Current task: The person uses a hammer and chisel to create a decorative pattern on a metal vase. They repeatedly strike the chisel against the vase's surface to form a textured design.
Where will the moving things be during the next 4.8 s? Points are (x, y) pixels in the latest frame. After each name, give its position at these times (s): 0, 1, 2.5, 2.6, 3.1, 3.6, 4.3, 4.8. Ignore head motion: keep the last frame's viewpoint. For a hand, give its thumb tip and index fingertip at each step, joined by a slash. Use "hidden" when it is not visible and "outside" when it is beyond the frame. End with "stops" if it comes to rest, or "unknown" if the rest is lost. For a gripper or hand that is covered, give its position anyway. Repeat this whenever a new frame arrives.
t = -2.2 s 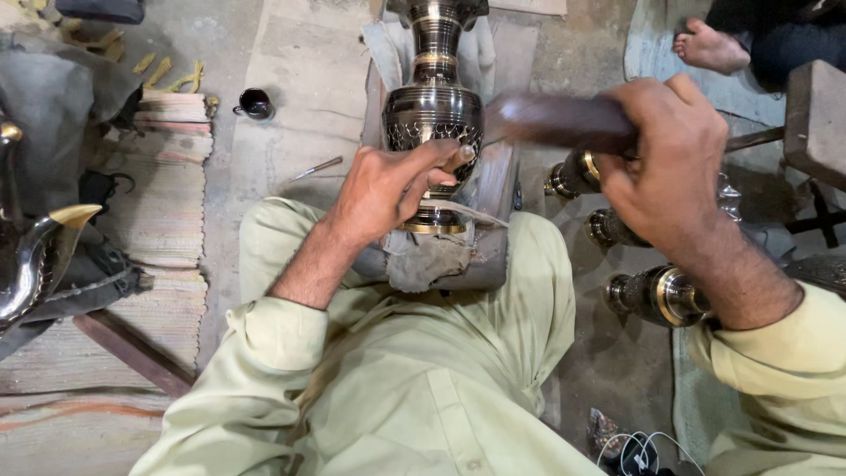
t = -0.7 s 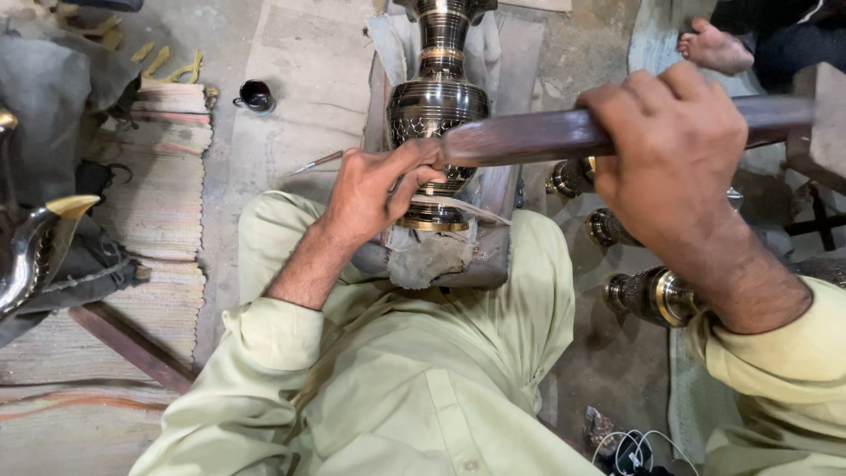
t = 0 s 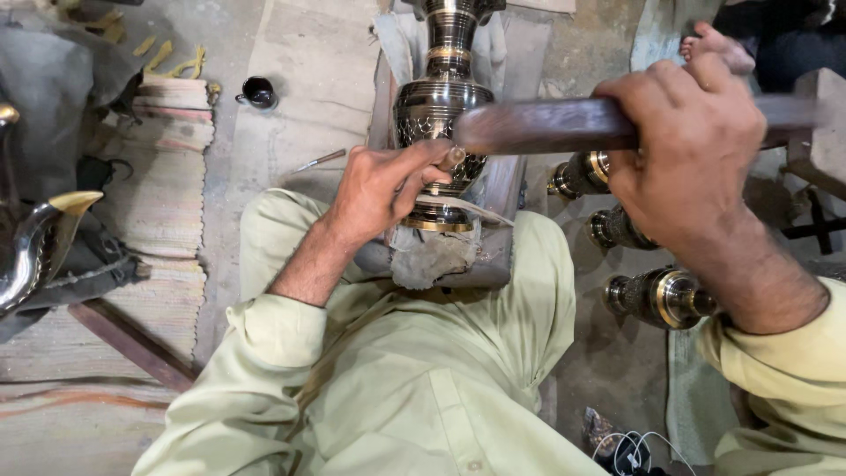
dark wooden mallet stick: (634, 123) (537, 244) (625, 119) (604, 129) (615, 122) (586, 117) (597, 98) (641, 82)
small chisel with orange-brown handle: (449, 161) (377, 125) (491, 115) (490, 116) (488, 114) (428, 123) (433, 108) (484, 109)
left hand: (417, 168)/(443, 142) (393, 147)/(381, 110) (485, 139)/(489, 97) (484, 135)/(496, 97) (483, 134)/(492, 91) (442, 133)/(421, 104) (448, 107)/(434, 76) (482, 131)/(489, 87)
right hand: (626, 134)/(608, 96) (539, 231)/(519, 219) (606, 136)/(624, 116) (606, 150)/(617, 117) (613, 143)/(626, 110) (573, 141)/(594, 110) (586, 122)/(594, 81) (621, 94)/(645, 71)

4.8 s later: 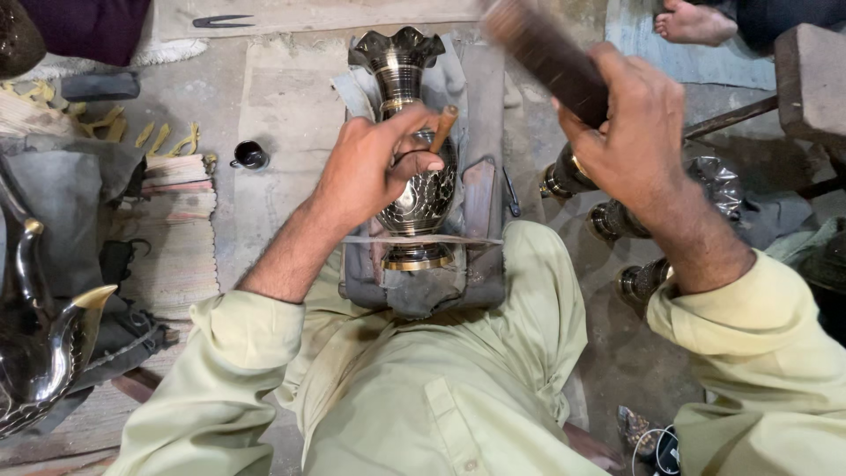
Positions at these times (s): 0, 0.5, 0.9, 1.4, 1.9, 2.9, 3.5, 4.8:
dark wooden mallet stick: (582, 86) (577, 97) (592, 109) (582, 90) (582, 117) (589, 105) (588, 120) (547, 51)
small chisel with orange-brown handle: (438, 140) (439, 140) (439, 143) (439, 137) (442, 144) (443, 146) (442, 146) (398, 137)
left hand: (441, 160)/(438, 120) (433, 159)/(435, 120) (442, 160)/(434, 124) (433, 159)/(435, 117) (434, 159)/(440, 120) (438, 163)/(444, 122) (437, 162)/(442, 125) (407, 156)/(389, 124)
right hand: (566, 100)/(582, 75) (581, 117)/(588, 89) (592, 132)/(592, 102) (570, 119)/(593, 93) (583, 135)/(582, 103) (575, 130)/(593, 104) (592, 144)/(588, 107) (530, 76)/(507, 35)

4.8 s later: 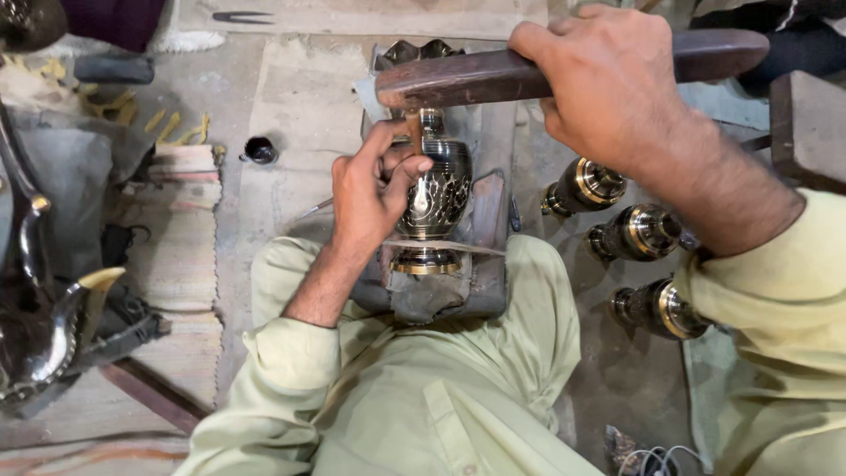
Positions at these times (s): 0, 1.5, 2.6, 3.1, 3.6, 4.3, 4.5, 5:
dark wooden mallet stick: (568, 70) (592, 58) (582, 104) (525, 223) (527, 216) (570, 70) (597, 74) (559, 60)
small chisel with orange-brown handle: (416, 143) (423, 147) (425, 154) (378, 146) (408, 145) (412, 149) (416, 152) (420, 156)
left hand: (423, 162)/(409, 130) (413, 163)/(418, 123) (414, 172)/(421, 131) (394, 167)/(381, 136) (424, 163)/(405, 131) (427, 165)/(402, 136) (428, 165)/(408, 136) (431, 167)/(409, 131)
right hand: (550, 93)/(532, 53) (566, 75)/(575, 55) (579, 123)/(566, 90) (495, 250)/(500, 240) (508, 232)/(501, 210) (547, 86)/(535, 58) (563, 95)/(541, 60) (553, 79)/(556, 40)

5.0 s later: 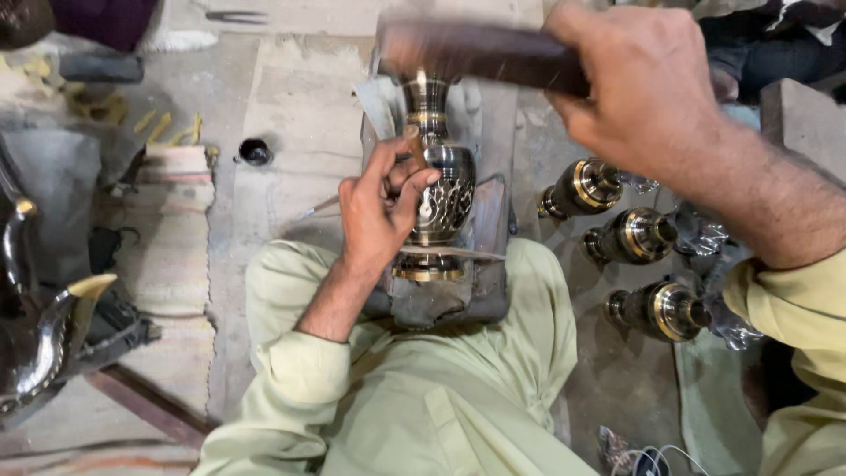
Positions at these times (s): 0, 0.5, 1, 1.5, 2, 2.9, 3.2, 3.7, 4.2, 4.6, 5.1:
dark wooden mallet stick: (562, 66) (589, 75) (591, 72) (588, 106) (595, 110) (597, 118) (591, 108) (619, 99) (583, 141) (563, 188) (580, 181)
small chisel with orange-brown handle: (419, 159) (424, 151) (424, 158) (440, 146) (452, 154) (453, 152) (453, 152) (447, 157) (437, 132) (482, 171) (481, 171)
left hand: (429, 170)/(408, 134) (423, 168)/(413, 134) (433, 176)/(417, 138) (444, 168)/(438, 128) (450, 174)/(451, 131) (459, 172)/(455, 128) (452, 174)/(452, 130) (440, 178)/(452, 135) (437, 157)/(435, 121) (474, 192)/(488, 156) (469, 194)/(486, 159)
right hand: (556, 85)/(560, 47) (561, 90)/(554, 56) (564, 93)/(556, 58) (572, 131)/(577, 104) (595, 129)/(597, 107) (581, 130)/(589, 109) (573, 127)/(591, 98) (597, 124)/(611, 109) (579, 174)/(589, 148) (542, 206)/(553, 193) (578, 195)/(590, 166)

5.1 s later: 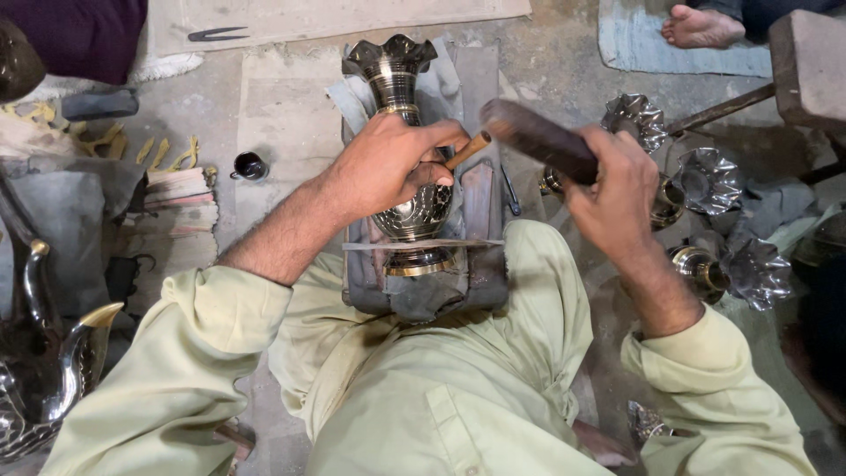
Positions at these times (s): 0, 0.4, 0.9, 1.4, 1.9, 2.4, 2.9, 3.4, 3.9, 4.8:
dark wooden mallet stick: (568, 155) (571, 151) (618, 130) (567, 154) (559, 163) (593, 145) (563, 160) (577, 148) (578, 150) (619, 108)
small chisel with orange-brown handle: (459, 157) (459, 156) (458, 158) (452, 164) (453, 165) (452, 167) (452, 165) (451, 164) (446, 164) (438, 151)
left hand: (450, 183)/(462, 144) (449, 176)/(467, 137) (450, 181)/(457, 142) (447, 186)/(453, 154) (445, 189)/(449, 158) (432, 179)/(454, 149) (438, 183)/(453, 153) (437, 183)/(449, 152) (437, 185)/(444, 149) (433, 175)/(436, 137)
right hand: (567, 169)/(577, 137) (558, 167)/(573, 143) (571, 159)/(591, 137) (546, 172)/(561, 154) (568, 176)/(574, 144) (559, 167)/(575, 142) (559, 169)/(572, 144) (569, 165)/(583, 139) (550, 177)/(563, 157) (567, 146)/(584, 126)

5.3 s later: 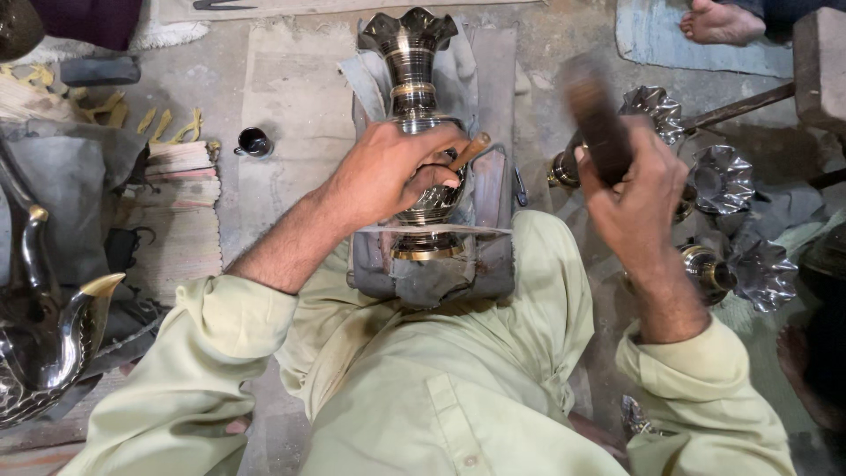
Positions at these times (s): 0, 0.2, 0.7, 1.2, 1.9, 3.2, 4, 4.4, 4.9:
dark wooden mallet stick: (605, 139) (574, 149) (614, 126) (576, 149) (587, 145) (574, 196) (589, 170) (605, 164) (615, 164)
small chisel with orange-brown handle: (463, 157) (460, 157) (462, 158) (464, 157) (464, 156) (474, 163) (473, 169) stops
left hand: (458, 180)/(459, 145) (454, 176)/(457, 145) (453, 173)/(460, 143) (447, 172)/(461, 144) (445, 172)/(461, 143) (453, 180)/(477, 151) (435, 177)/(470, 156) stops
right hand: (578, 167)/(594, 138) (591, 168)/(595, 135) (586, 154)/(603, 130) (578, 161)/(593, 135) (587, 159)/(604, 137) (546, 226)/(553, 203) (596, 189)/(603, 153) (591, 179)/(615, 145) (590, 189)/(603, 152)

